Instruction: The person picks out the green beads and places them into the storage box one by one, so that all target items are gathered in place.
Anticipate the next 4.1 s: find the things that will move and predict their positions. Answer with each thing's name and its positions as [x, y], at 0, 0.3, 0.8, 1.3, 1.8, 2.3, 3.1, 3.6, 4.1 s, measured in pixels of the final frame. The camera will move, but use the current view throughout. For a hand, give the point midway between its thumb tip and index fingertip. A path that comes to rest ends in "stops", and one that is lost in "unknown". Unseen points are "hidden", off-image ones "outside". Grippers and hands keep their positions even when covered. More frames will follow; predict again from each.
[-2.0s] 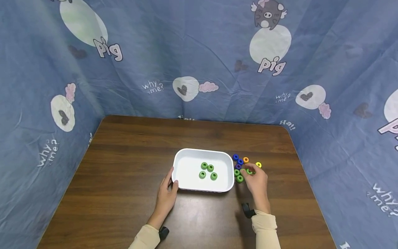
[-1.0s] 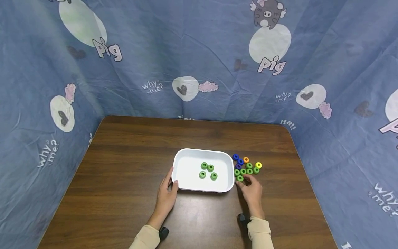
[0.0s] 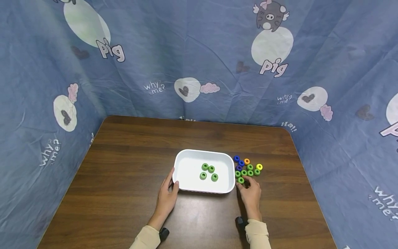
green bead: [241, 181] [241, 181] [245, 173] [239, 161] [222, 160] [210, 170] [207, 175] stops
right hand: [234, 179] [234, 179] [238, 172] [231, 160] [215, 159] [203, 170] [200, 176] [200, 176] [203, 168]

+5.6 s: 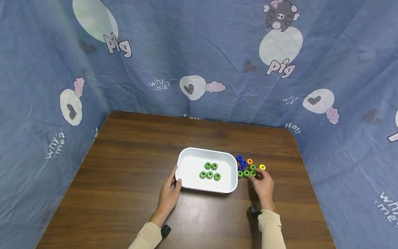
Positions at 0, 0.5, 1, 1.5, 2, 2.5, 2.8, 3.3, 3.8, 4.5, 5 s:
green bead: [252, 174] [252, 175] [252, 175] [252, 176] [253, 176] [254, 170] [249, 164] [236, 162] [223, 164] [218, 168] [216, 169]
right hand: [246, 172] [244, 174] [244, 174] [245, 175] [245, 175] [247, 168] [241, 163] [228, 161] [215, 164] [212, 167] [210, 169]

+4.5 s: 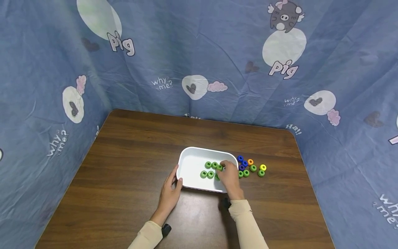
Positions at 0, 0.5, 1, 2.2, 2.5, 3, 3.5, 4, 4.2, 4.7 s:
green bead: [246, 173] [246, 173] [246, 173] [246, 173] [246, 173] [247, 173] [247, 173] [247, 173] [248, 173] [250, 165]
right hand: [213, 167] [211, 169] [211, 169] [239, 167] [241, 170] [239, 172] [239, 172] [240, 172] [241, 172] [243, 164]

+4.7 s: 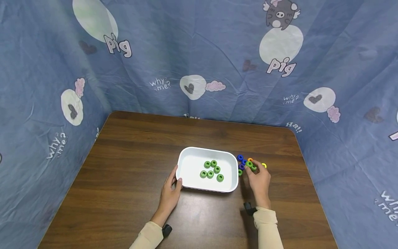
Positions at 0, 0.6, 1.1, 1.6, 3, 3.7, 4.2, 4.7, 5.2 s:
green bead: [249, 164] [235, 160] [221, 170] [216, 175] [213, 178] stops
right hand: [242, 163] [228, 160] [214, 169] [209, 174] [207, 178] [232, 164] [232, 170] stops

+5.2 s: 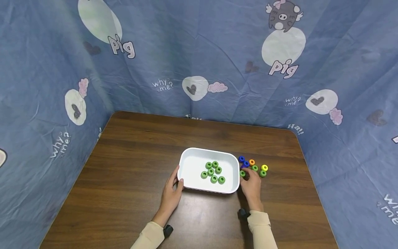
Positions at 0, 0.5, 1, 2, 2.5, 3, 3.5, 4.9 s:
green bead: [243, 174] [247, 164] [234, 163] [223, 171] [221, 171] stops
right hand: [235, 172] [239, 163] [227, 163] [216, 171] [213, 172] [212, 173] [213, 173] [257, 172]

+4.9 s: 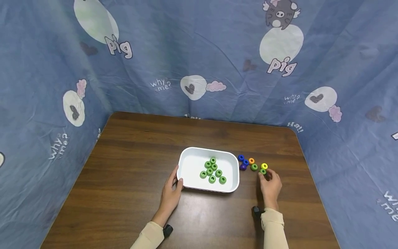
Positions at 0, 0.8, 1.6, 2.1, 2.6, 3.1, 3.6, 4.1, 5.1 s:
green bead: [263, 172] [263, 172] [263, 167] [238, 162] [226, 169] [221, 175] [218, 177] stops
right hand: [257, 170] [255, 170] [255, 165] [231, 161] [218, 169] [214, 175] [211, 177] [207, 176] [215, 167]

